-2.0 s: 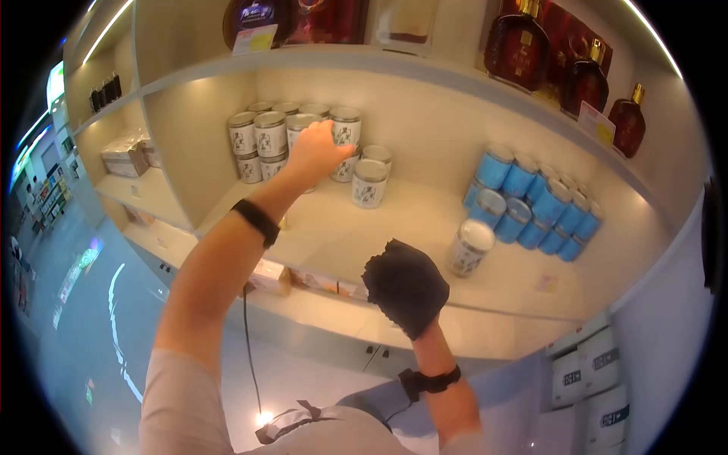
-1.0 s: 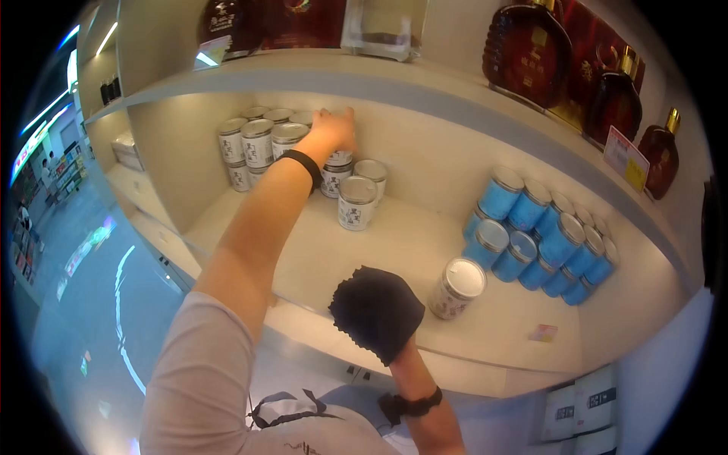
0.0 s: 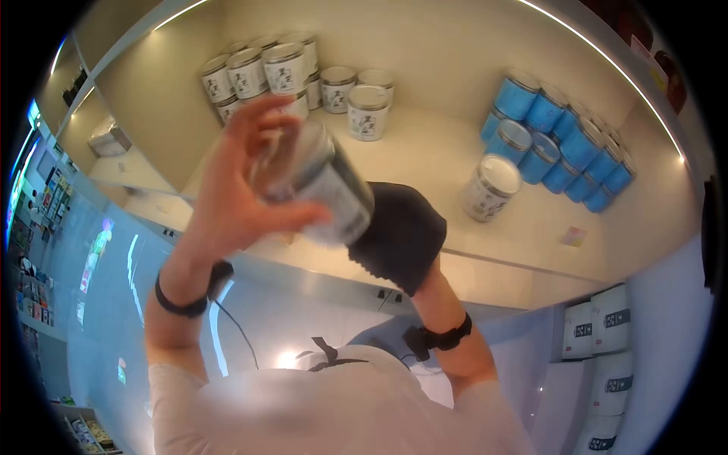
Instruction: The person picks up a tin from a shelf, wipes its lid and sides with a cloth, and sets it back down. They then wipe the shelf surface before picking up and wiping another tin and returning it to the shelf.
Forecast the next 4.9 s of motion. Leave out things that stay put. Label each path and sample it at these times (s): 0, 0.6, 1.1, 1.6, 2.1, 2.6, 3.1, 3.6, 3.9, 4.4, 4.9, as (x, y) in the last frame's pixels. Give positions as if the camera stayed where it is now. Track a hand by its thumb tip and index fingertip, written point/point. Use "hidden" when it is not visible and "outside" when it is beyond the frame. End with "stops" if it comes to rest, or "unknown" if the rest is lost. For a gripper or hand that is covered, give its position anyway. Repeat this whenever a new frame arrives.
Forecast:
dark cleaning cloth: (400, 233) (229, 349) (193, 369) (254, 393) (256, 365) (246, 351) (287, 361) (260, 371) (295, 368) (292, 345) (292, 324)
white-labelled tin with silver lid: (316, 185) (188, 331) (196, 359) (256, 384) (259, 359) (256, 360) (254, 362) (279, 373) (282, 375) (263, 346) (271, 351)
left hand: (323, 215)/(289, 96) (198, 361)/(177, 295) (205, 379)/(193, 332) (270, 398)/(256, 357) (273, 371)/(265, 334) (269, 366)/(265, 342) (257, 384)/(253, 341) (286, 387)/(285, 358) (286, 398)/(288, 355) (271, 359)/(269, 325) (281, 374)/(264, 327)
right hand: (367, 233)/(372, 194) (213, 312)/(204, 305) (201, 370)/(194, 357) (259, 391)/(256, 383) (261, 371)/(259, 359) (254, 355)/(245, 343) (285, 351)/(285, 346) (268, 378)/(263, 367) (298, 362)/(298, 352) (292, 344)/(297, 329) (285, 331)/(282, 315)

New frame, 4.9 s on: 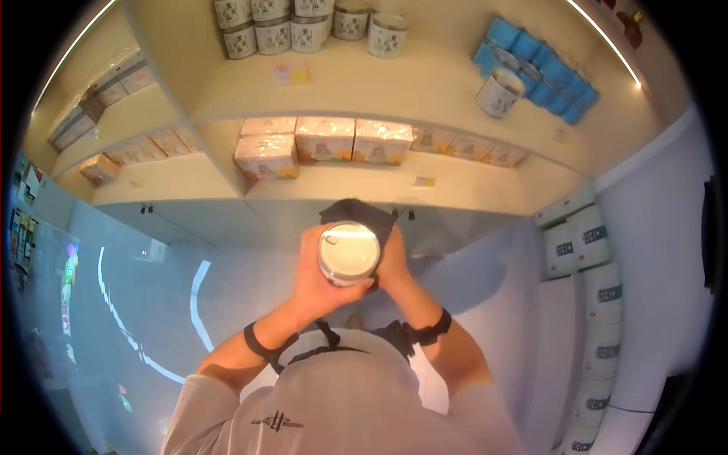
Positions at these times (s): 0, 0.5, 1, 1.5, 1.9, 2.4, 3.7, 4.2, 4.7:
dark cleaning cloth: (366, 216) (368, 220) (387, 234) (397, 235) (396, 238) (361, 235) (366, 225) (370, 235) (366, 259)
white-labelled tin with silver lid: (348, 255) (345, 252) (353, 227) (361, 226) (360, 241) (333, 227) (333, 235) (338, 241) (338, 251)
left hand: (366, 279)/(339, 224) (364, 269)/(328, 218) (371, 245)/(344, 202) (377, 242)/(346, 201) (332, 227)/(336, 198) (318, 225)/(321, 204) (340, 235)/(317, 205) (318, 226)/(322, 204) (303, 223)/(345, 218)
right hand: (361, 225)/(350, 212) (362, 221)/(347, 213) (390, 232)/(393, 209) (394, 231)/(397, 202) (391, 225)/(384, 201) (362, 242)/(375, 215) (363, 212)/(356, 198) (370, 225)/(363, 205) (362, 264)/(370, 232)

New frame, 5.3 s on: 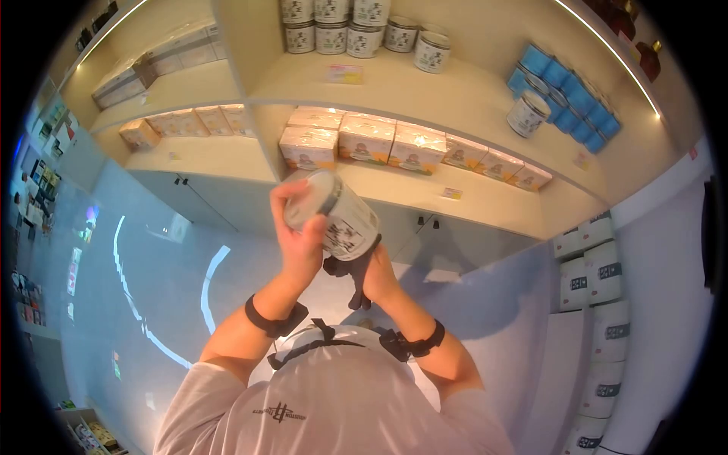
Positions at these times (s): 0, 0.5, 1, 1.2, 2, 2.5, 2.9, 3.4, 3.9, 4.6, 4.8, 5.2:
dark cleaning cloth: (354, 271) (255, 247) (230, 251) (223, 242) (236, 246) (258, 259) (277, 235) (384, 277) (498, 249) (511, 221) (501, 222) (486, 221)
white-labelled tin with silver lid: (336, 215) (237, 229) (228, 233) (231, 232) (242, 233) (224, 233) (242, 243) (290, 214) (475, 112) (496, 104) stops
left hand: (317, 211)/(301, 181) (191, 210)/(220, 200) (189, 213)/(212, 206) (192, 213)/(217, 206) (204, 211)/(227, 205) (185, 213)/(207, 204) (201, 220)/(228, 212) (273, 203)/(279, 170) (497, 114)/(473, 72) (509, 86)/(485, 56) (444, 19)/(431, 9) (412, 25)/(413, 22)
right hand: (347, 241)/(336, 237) (255, 247)/(262, 242) (234, 254)/(240, 254) (226, 239)/(233, 239) (242, 240)/(248, 240) (261, 261)/(257, 247) (277, 226)/(284, 217) (379, 244)/(376, 270) (492, 235)/(484, 242) (507, 207)/(493, 209) (490, 210)/(475, 212) (459, 216)/(463, 209)

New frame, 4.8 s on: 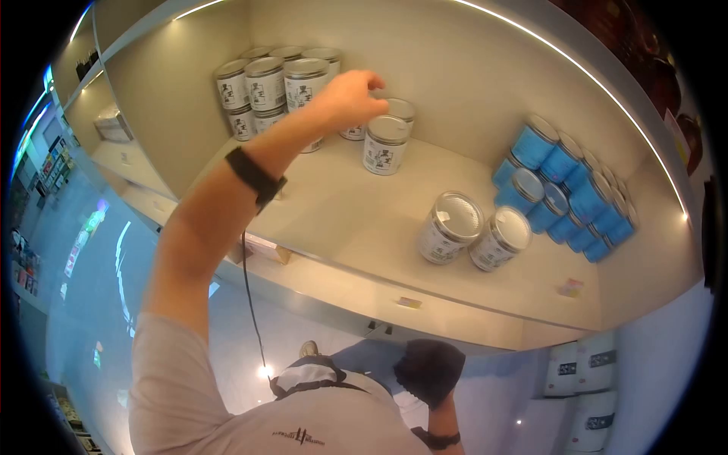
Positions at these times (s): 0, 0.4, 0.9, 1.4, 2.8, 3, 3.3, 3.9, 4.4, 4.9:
dark cleaning cloth: (430, 370) (413, 364) (412, 370) (419, 374) (437, 359) (404, 351) (335, 353) (237, 378) (176, 391) (230, 439)
white-labelled tin with silver lid: (353, 130) (353, 130) (357, 125) (356, 117) (325, 164) (308, 308) (295, 364) (179, 369) (188, 394) (239, 429)
left hand: (385, 104)/(376, 85) (364, 104)/(369, 99) (356, 122)/(360, 105) (364, 117)/(367, 87) (289, 170)/(350, 100) (296, 337)/(337, 257) (289, 390)/(301, 322) (169, 387)/(164, 338) (178, 396)/(189, 370) (239, 439)/(243, 405)
right hand: (417, 357)/(404, 351) (383, 353)/(392, 344) (397, 348)/(401, 358) (401, 361)/(410, 360) (442, 338)/(423, 338) (384, 339)/(379, 330) (330, 332)/(305, 329) (231, 350)/(219, 347) (182, 397)/(173, 384) (238, 445)/(228, 434)

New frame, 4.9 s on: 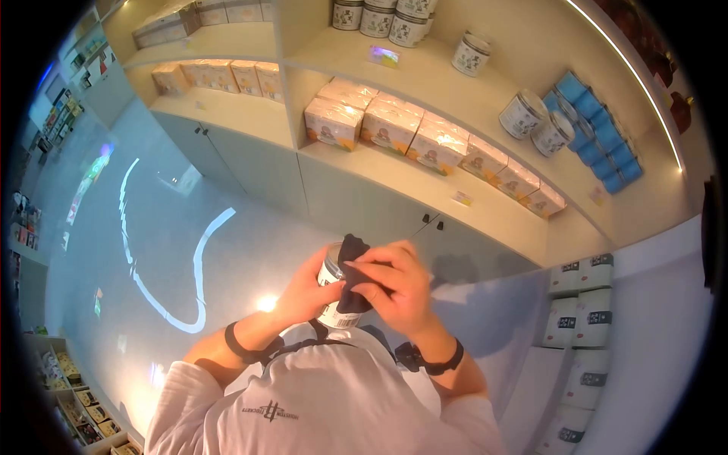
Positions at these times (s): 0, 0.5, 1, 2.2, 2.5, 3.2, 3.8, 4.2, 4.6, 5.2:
dark cleaning cloth: (353, 273) (380, 282) (381, 271) (340, 278) (347, 276) (371, 232) (379, 237) (369, 241) (368, 233) (369, 251)
white-labelled tin with silver lid: (336, 284) (361, 277) (350, 281) (326, 276) (333, 268) (345, 212) (354, 214) (344, 220) (343, 210) (343, 212)
left hand: (350, 285)/(350, 246) (382, 301)/(371, 244) (361, 309)/(354, 248) (348, 299)/(338, 242) (350, 294)/(339, 237) (359, 224)/(325, 181) (343, 213)/(326, 175) (360, 237)/(335, 183) (363, 232)/(331, 178) (346, 234)/(323, 177)
right hand: (360, 284)/(355, 262) (378, 284)/(378, 267) (375, 245)/(373, 243) (341, 271)/(332, 251) (349, 269)/(345, 251) (378, 217)/(374, 200) (393, 217)/(380, 201) (379, 220)/(382, 191) (375, 219)/(376, 195) (378, 226)/(377, 201)

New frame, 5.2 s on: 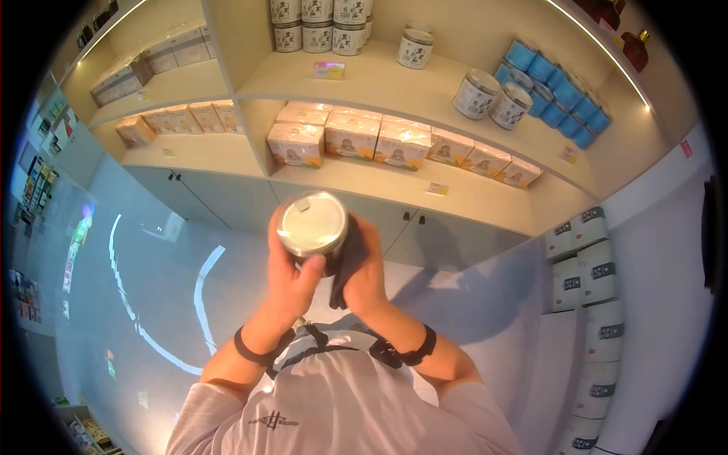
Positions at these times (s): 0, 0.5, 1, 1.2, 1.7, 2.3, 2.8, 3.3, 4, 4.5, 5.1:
dark cleaning cloth: (348, 262) (344, 260) (345, 255) (346, 275) (324, 270) (356, 236) (338, 264) (347, 244) (354, 270) (322, 237) (356, 124)
white-labelled tin with silver lid: (314, 231) (309, 244) (305, 251) (303, 261) (286, 253) (328, 260) (303, 228) (311, 235) (348, 233) (310, 215) (222, 212)
left hand: (321, 251)/(289, 202) (330, 263)/(293, 214) (323, 267)/(289, 217) (307, 282)/(285, 222) (287, 282)/(275, 226) (341, 284)/(307, 228) (247, 245)/(286, 206) (273, 218)/(317, 206) (305, 213)/(356, 215) (267, 199)/(313, 192) (196, 193)/(225, 192)
right hand: (351, 237)/(347, 213) (342, 243)/(336, 217) (328, 242)/(320, 224) (334, 234)/(310, 238) (331, 255)/(328, 231) (344, 218)/(330, 209) (328, 244)/(332, 209) (353, 238)/(353, 208) (363, 276)/(355, 274) (339, 241)/(339, 237) (359, 105)/(370, 94)

